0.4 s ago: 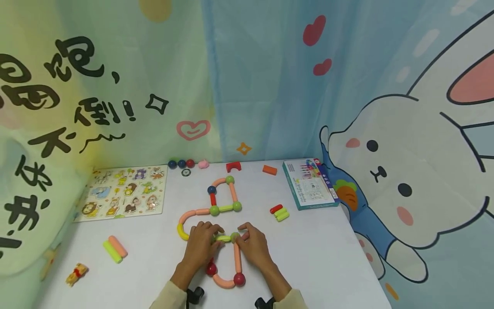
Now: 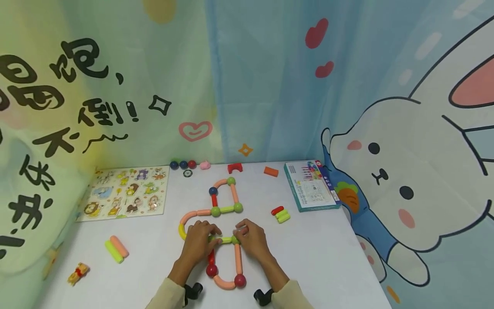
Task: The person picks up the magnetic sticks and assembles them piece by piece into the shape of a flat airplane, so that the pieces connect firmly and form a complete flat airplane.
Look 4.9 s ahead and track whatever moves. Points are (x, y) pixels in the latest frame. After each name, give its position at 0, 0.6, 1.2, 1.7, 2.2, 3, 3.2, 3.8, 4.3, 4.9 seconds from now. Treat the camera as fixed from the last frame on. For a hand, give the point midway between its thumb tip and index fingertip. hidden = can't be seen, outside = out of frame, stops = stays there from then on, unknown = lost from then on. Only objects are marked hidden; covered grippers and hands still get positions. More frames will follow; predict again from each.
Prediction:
magnetic stick and ball airplane assembly: (220, 225) (219, 231) (219, 231) (224, 240) (221, 237) (219, 234) stops
long pink magnetic stick: (120, 246) (148, 230) (173, 215) (235, 226) (232, 227) (251, 220) (253, 217) (249, 212) stops
long lime-green magnetic stick: (114, 251) (114, 251) (114, 251) (114, 251) (114, 251) (114, 251) (114, 251) (114, 251) (114, 251) (105, 261)
left hand: (228, 234) (134, 234) (180, 214) (240, 222) (233, 209) (238, 204) (245, 204) (239, 201) (140, 226) (109, 262)
right hand: (242, 226) (241, 239) (241, 238) (242, 238) (242, 223) (256, 219) (258, 215) (255, 210) stops

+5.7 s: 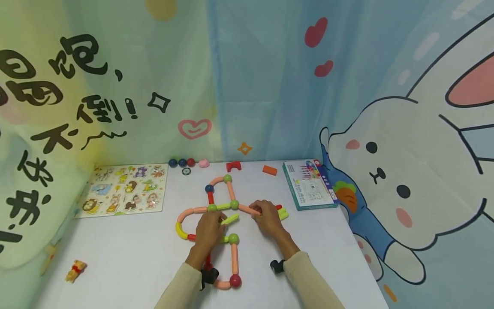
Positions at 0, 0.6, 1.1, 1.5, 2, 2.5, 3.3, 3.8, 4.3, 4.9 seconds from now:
magnetic stick and ball airplane assembly: (223, 235) (223, 235) (219, 223) (217, 221) (216, 221) (216, 220) (221, 221) stops
long lime-green magnetic stick: (229, 220) (231, 222) (234, 224) (247, 229) (244, 232) (240, 234) stops
red magnetic ball: (191, 162) (191, 162) (191, 162) (191, 162) (191, 162) (191, 162) (191, 163) (194, 168) (205, 177) (218, 188)
left hand: (232, 220) (232, 225) (230, 236) (237, 236) (235, 236) (233, 233) (200, 166) (200, 166) (206, 174) (229, 187)
right hand: (256, 209) (246, 213) (239, 221) (251, 226) (248, 229) (242, 232) stops

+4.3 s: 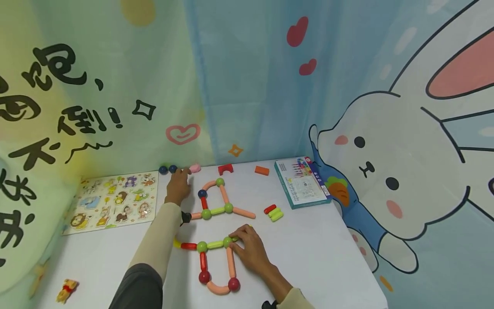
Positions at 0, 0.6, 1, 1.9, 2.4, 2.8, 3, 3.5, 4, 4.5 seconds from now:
magnetic stick and ball airplane assembly: (211, 233) (211, 233) (211, 233) (203, 223) (202, 221) (202, 222) (208, 231) (206, 231) (199, 230) (192, 230)
long pink magnetic stick: (244, 213) (244, 213) (244, 213) (242, 218) (242, 218) (244, 219) (231, 219) stops
long lime-green magnetic stick: (235, 239) (234, 239) (234, 238) (243, 233) (243, 233) (243, 233) (247, 229) (243, 227) (236, 230) (228, 229)
red magnetic ball: (196, 181) (211, 192) (246, 205) (248, 207) (257, 214) (256, 214) (257, 215) (255, 217) (250, 219) (240, 222)
left hand: (198, 178) (222, 190) (255, 204) (247, 210) (244, 209) (247, 209) (253, 225) (248, 225) (239, 231) (235, 226)
right hand: (236, 237) (236, 237) (237, 237) (252, 205) (260, 213) (259, 213) (258, 213) (256, 215) (250, 217) (250, 213)

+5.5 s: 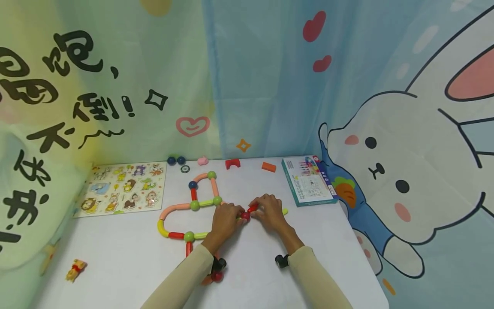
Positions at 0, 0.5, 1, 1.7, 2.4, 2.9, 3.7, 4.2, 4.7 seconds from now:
short lime-green magnetic stick: hidden hidden (270, 212) (264, 224) (251, 224) stops
left hand: (251, 214) (251, 214) (251, 214) (251, 214) (249, 213) (212, 175) (194, 163) (189, 164) (186, 165)
right hand: (256, 208) (260, 205) (270, 212) (266, 224) (254, 221) stops

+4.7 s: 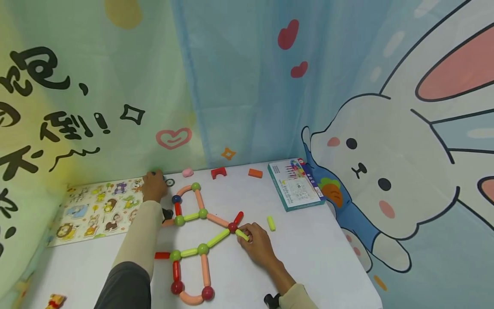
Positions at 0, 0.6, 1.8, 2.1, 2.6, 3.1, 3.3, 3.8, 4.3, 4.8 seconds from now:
dark blue magnetic ball: (168, 178) (170, 182) (238, 206) (244, 207) stops
dark blue magnetic ball: (152, 176) (152, 176) (152, 176) (152, 176) (152, 176) (152, 176) (153, 180) (156, 188) (158, 195) (221, 205)
left hand: (170, 177) (180, 184) (244, 214) (245, 217) (243, 213) (191, 182) (171, 176) (164, 176) (172, 193) (234, 204)
right hand: (245, 231) (245, 231) (246, 202) (249, 205) (251, 206) (245, 230) stops

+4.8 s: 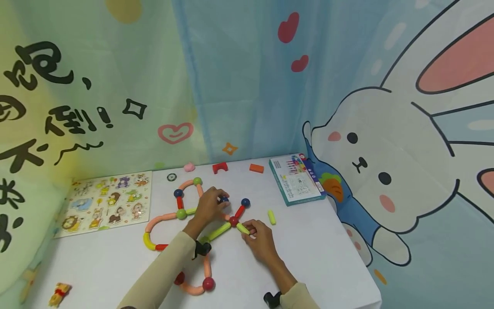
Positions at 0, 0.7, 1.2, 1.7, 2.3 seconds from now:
dark blue magnetic ball: (222, 199) (247, 215) (250, 217) (254, 235) (253, 232)
left hand: (235, 199) (255, 211) (252, 224) (252, 224) (248, 207)
right hand: (248, 227) (257, 222) (255, 215) (260, 232) (276, 210)

